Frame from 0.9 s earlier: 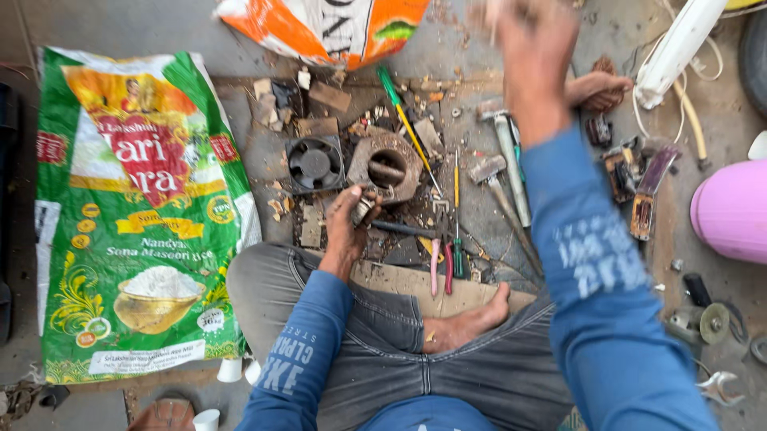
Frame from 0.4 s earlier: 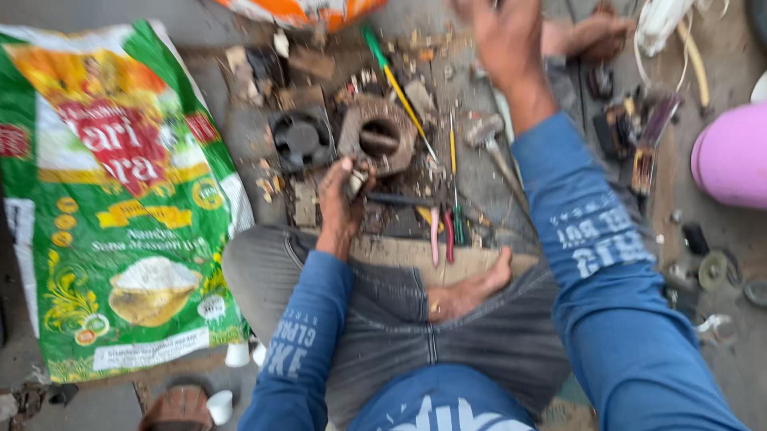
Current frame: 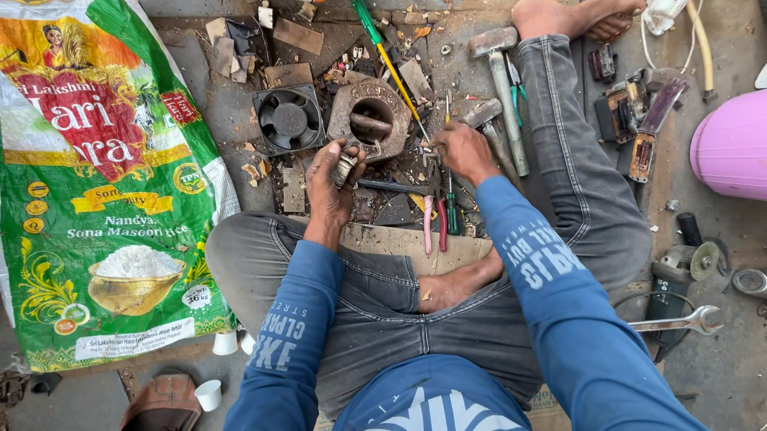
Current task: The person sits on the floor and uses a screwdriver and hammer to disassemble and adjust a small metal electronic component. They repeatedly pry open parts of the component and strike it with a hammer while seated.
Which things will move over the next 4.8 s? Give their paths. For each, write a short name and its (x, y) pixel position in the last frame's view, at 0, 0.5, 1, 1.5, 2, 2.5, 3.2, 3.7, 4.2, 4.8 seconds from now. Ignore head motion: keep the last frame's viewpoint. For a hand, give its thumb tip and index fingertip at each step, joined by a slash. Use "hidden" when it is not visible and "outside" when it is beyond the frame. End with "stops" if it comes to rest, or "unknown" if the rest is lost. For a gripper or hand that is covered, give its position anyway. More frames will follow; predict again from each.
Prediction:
small metal electronic component: (345, 166) (339, 168) (322, 166) (315, 165) (318, 163) (326, 158) (353, 158) (364, 167) (364, 168) (367, 179)
left hand: (334, 146)/(342, 140) (328, 147)/(336, 142) (305, 147)/(312, 140) (297, 145)/(305, 137) (301, 143)/(309, 135) (308, 135)/(317, 129) (335, 139)/(362, 130) (356, 152)/(377, 143) (338, 141)/(377, 135) (335, 141)/(384, 146)
right hand: (434, 143)/(424, 137) (427, 144)/(416, 138) (401, 158)/(402, 151) (348, 177)/(350, 170) (366, 144)/(369, 143) outside (384, 139)/(376, 107) (374, 187)/(356, 139) (365, 184)/(350, 147) (391, 184)/(373, 145)

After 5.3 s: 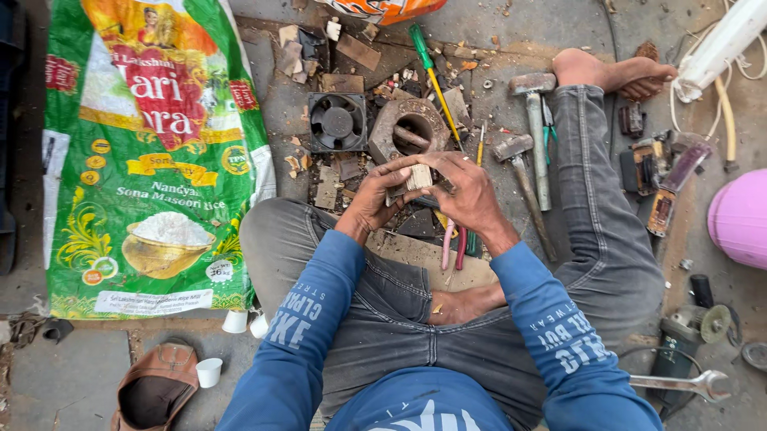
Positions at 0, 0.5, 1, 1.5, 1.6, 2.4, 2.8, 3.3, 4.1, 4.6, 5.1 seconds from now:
small metal electronic component: (417, 178) (414, 179) (406, 180) (403, 176) (402, 176) (393, 175) stops
left hand: (405, 168)/(419, 159) (401, 166)/(417, 158) (393, 155)/(412, 161) (393, 155)/(419, 158) (393, 156)/(420, 160) (380, 151)/(414, 155) (380, 152)/(409, 157) (381, 155)/(409, 160) (372, 150)/(407, 153) (382, 151)/(412, 159) (372, 151)/(405, 157)
right hand: (429, 188)/(422, 157) (424, 192)/(413, 164) (413, 194)/(415, 150) (409, 189)/(423, 152) (409, 190)/(424, 153) (394, 193)/(415, 145) (391, 183)/(409, 146) (396, 187)/(413, 151) (391, 188)/(410, 146) (392, 177)/(410, 136) (405, 177)/(424, 138)

